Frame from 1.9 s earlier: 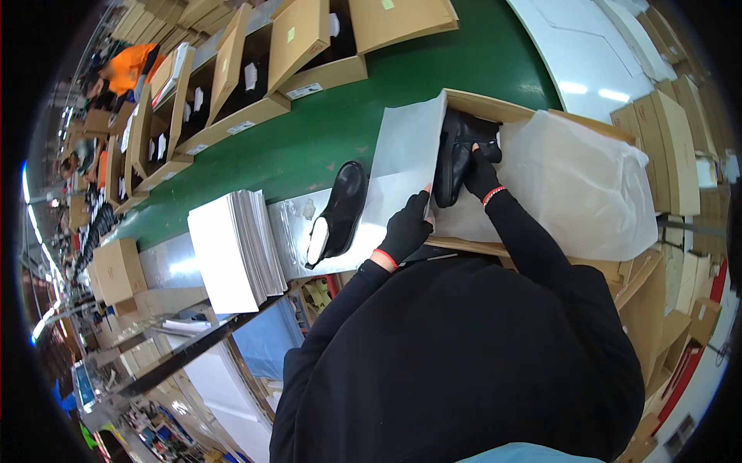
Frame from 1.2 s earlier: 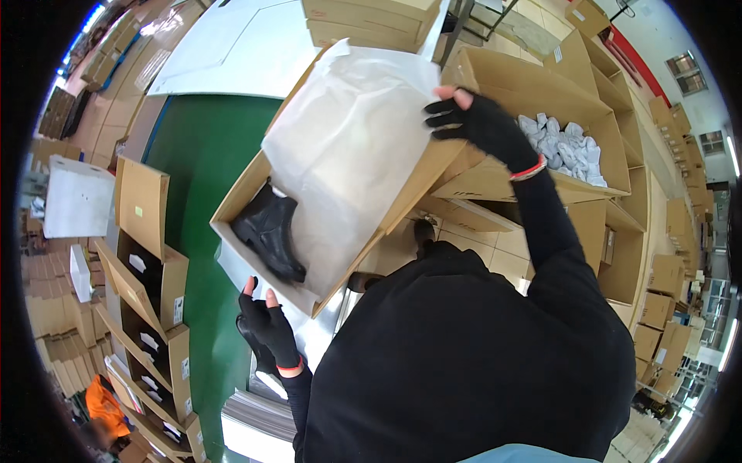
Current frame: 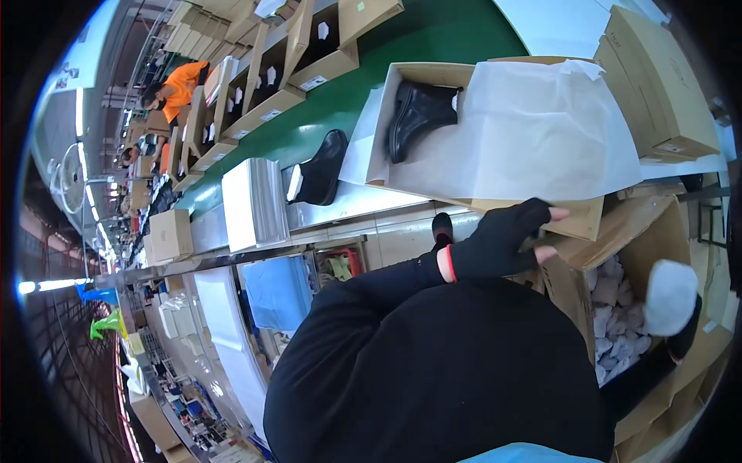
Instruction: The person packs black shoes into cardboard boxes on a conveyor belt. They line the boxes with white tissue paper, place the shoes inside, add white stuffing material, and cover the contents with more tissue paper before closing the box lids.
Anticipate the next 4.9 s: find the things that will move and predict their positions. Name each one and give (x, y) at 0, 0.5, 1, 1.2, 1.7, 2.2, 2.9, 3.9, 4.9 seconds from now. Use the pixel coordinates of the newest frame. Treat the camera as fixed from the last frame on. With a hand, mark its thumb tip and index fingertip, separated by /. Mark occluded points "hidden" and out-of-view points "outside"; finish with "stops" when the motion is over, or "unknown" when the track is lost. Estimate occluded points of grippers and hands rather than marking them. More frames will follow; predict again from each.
white tissue paper sheet: (516, 133) (516, 133) (516, 133) (516, 133) (502, 158) (529, 141) (540, 156) stops
white paper stuffing wad: (670, 297) (417, 175) (408, 176) (405, 177) (400, 177) hidden hidden hidden hidden
white divider sheet: (238, 206) (238, 206) (238, 206) (238, 206) (238, 206) (238, 206) (245, 214) (441, 138) (452, 110)
left hand: (551, 259)/(562, 213) (405, 196)/(406, 158) (412, 171)/(414, 171) (408, 171)/(409, 171) (367, 162)/(359, 147) (442, 180)/(452, 162) (233, 188)/(221, 197) (426, 123)/(420, 101) (313, 177)/(315, 162)
right hand: (659, 306)/(666, 280) (450, 188)/(443, 160) (428, 143)/(399, 115) (428, 141)/(399, 115) (476, 139)/(485, 107) (338, 143)/(327, 111) (466, 174)/(465, 132) (496, 210)/(524, 177) (505, 182)/(528, 150)

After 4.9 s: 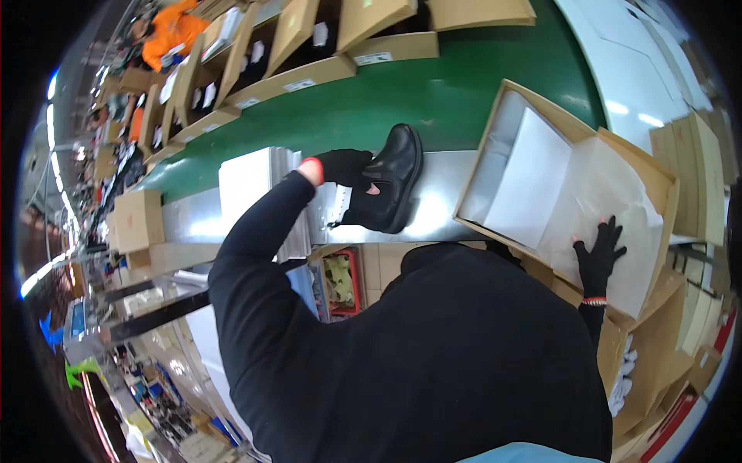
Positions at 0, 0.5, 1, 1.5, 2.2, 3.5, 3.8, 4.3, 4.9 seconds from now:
cardboard shoe box: (568, 197) (568, 197) (568, 197) (568, 197) (568, 197) (568, 197) (568, 197) (579, 212) (581, 194)
black ankle boot: (383, 183) (540, 208) (537, 204) (537, 204) (537, 204) hidden hidden hidden hidden
white tissue paper sheet: (586, 208) (586, 208) (586, 208) (586, 208) (586, 208) (541, 181) (529, 190) (545, 178) hidden
white paper stuffing wad: hidden hidden hidden (620, 376) (630, 274) hidden hidden hidden hidden
left hand: (377, 193)/(372, 169) (523, 196)/(520, 172) (580, 206)/(585, 187) (640, 292)/(643, 283) (626, 286)/(638, 246) (507, 170)/(527, 132) (474, 194)/(487, 190) (490, 191)/(495, 170) (519, 90)/(521, 96)
right hand: (577, 239)/(605, 218) (569, 249)/(601, 233) (620, 382)/(630, 385) (622, 376)/(625, 378) (621, 301)/(643, 275) (535, 205)/(540, 185) (530, 147)/(537, 127) (651, 220)/(674, 218) (544, 224)/(565, 188)

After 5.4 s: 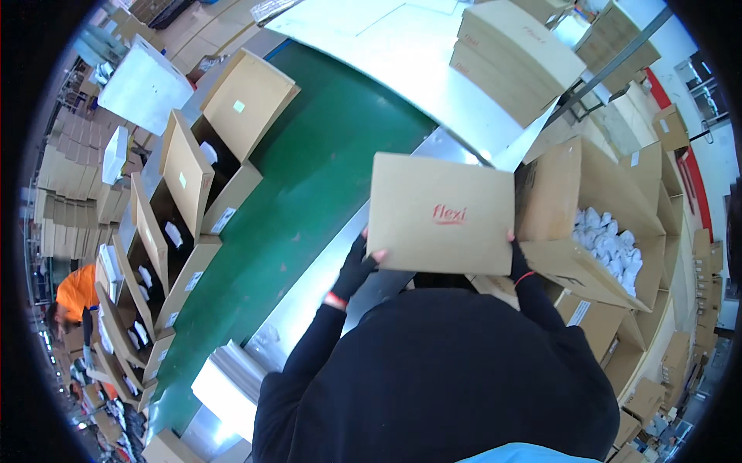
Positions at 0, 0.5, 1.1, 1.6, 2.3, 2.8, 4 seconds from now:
cardboard shoe box: (442, 214) (471, 90) (530, 25) (532, 14) stops
cardboard shoe box: (235, 133) (235, 133) (235, 133) (219, 150) (353, 210) (368, 217) (347, 249)
black ankle boot: hidden hidden hidden hidden (296, 226) (308, 229) (271, 392)
black ankle boot: hidden hidden hidden hidden (341, 214) (351, 213) (297, 320)
left hand: (382, 252)/(368, 227) (381, 152)/(337, 107) (341, 234)/(325, 225) (237, 189)/(229, 181) (339, 227)/(312, 209) (360, 231)/(327, 212) outside
right hand: (504, 232)/(494, 227) (577, 140)/(556, 132) (598, 65)/(589, 66) (571, 95)/(585, 79) (386, 211)/(371, 196) (405, 266)/(391, 252) (355, 312)/(336, 309)

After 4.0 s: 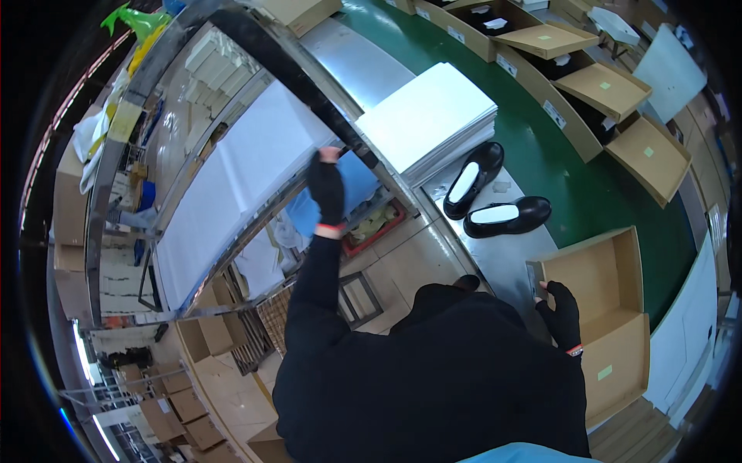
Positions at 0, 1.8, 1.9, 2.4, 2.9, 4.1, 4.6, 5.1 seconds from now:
white tissue paper sheet: (238, 185) (360, 181) (394, 189) (596, 256) (591, 308) (579, 318) (580, 318) (591, 305)
left hand: (332, 151)/(339, 154) (526, 291)/(532, 287) (545, 319)/(554, 315) (553, 189)/(570, 164) (609, 187)/(620, 174) (567, 272)/(582, 254) (567, 292)/(580, 277) (568, 297)/(578, 284)
right hand: (539, 301)/(546, 284) (557, 265)/(550, 253) (582, 270)/(587, 254) (621, 431)/(625, 423) outside (642, 382)/(649, 385) (619, 273)/(621, 273) (578, 329)/(609, 311)

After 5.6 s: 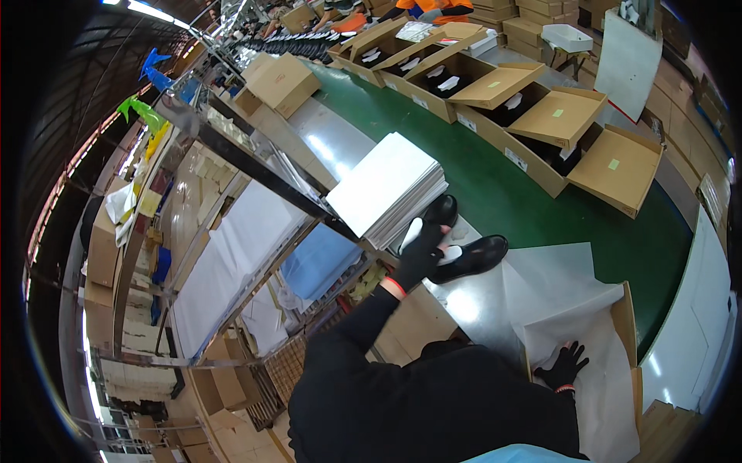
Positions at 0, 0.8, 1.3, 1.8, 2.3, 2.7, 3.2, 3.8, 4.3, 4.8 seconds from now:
cardboard shoe box: (591, 365) (591, 365) (591, 365) (591, 389) (579, 393) (573, 395) stops
black ankle boot: (429, 226) (421, 213) (545, 293) (580, 356) (575, 332) (574, 339) stops
white tissue paper sheet: (574, 336) (577, 407) stops
white paper stuffing wad: hidden hidden hidden hidden hidden hidden hidden hidden outside (533, 425)
left hand: (449, 250)/(449, 230) (410, 194)/(404, 190) (567, 256)/(564, 251) (536, 336)/(558, 319) (514, 349)/(540, 330) (535, 338)/(551, 324) outside outside outside (512, 423)/(554, 417)
right hand: (538, 371)/(574, 341) (561, 351)/(592, 340) (550, 343)/(569, 305) (591, 358)/(584, 350) (586, 335)/(576, 325) outside/(583, 457) outside outside outside (519, 433)/(558, 428)

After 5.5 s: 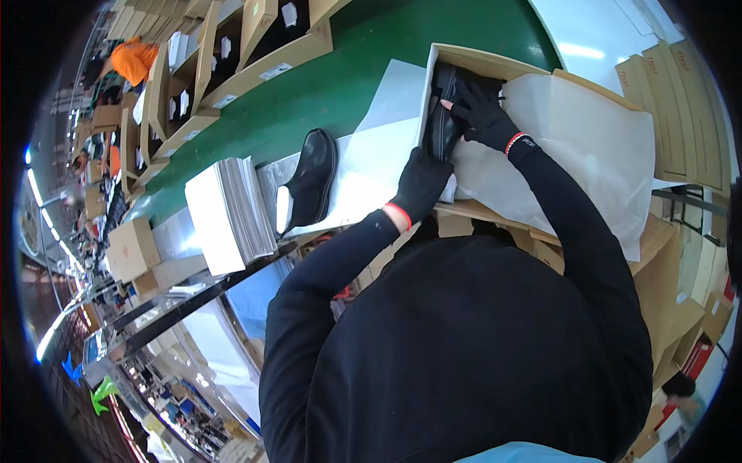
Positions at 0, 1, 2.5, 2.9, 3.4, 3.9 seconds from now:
black ankle boot: (454, 106) (491, 93) hidden hidden hidden hidden
black ankle boot: (307, 183) (307, 183) (307, 183) (307, 183) (321, 201) (407, 156)
white tissue paper sheet: (545, 156) (553, 142) (548, 155) (582, 163) (573, 157) (573, 157)
white divider sheet: (212, 220) (212, 220) (271, 105) (490, 136) stops
left hand: (439, 176)/(444, 172) (538, 232)/(548, 210) (232, 157)/(223, 138) (461, 135)/(451, 100) (365, 157)/(348, 118) (394, 170)/(378, 129)
right hand: (469, 135)/(444, 100) (445, 187)/(427, 143) (549, 113)/(561, 114) (614, 129)/(622, 127) (627, 189)/(641, 184) (591, 195)/(622, 193)

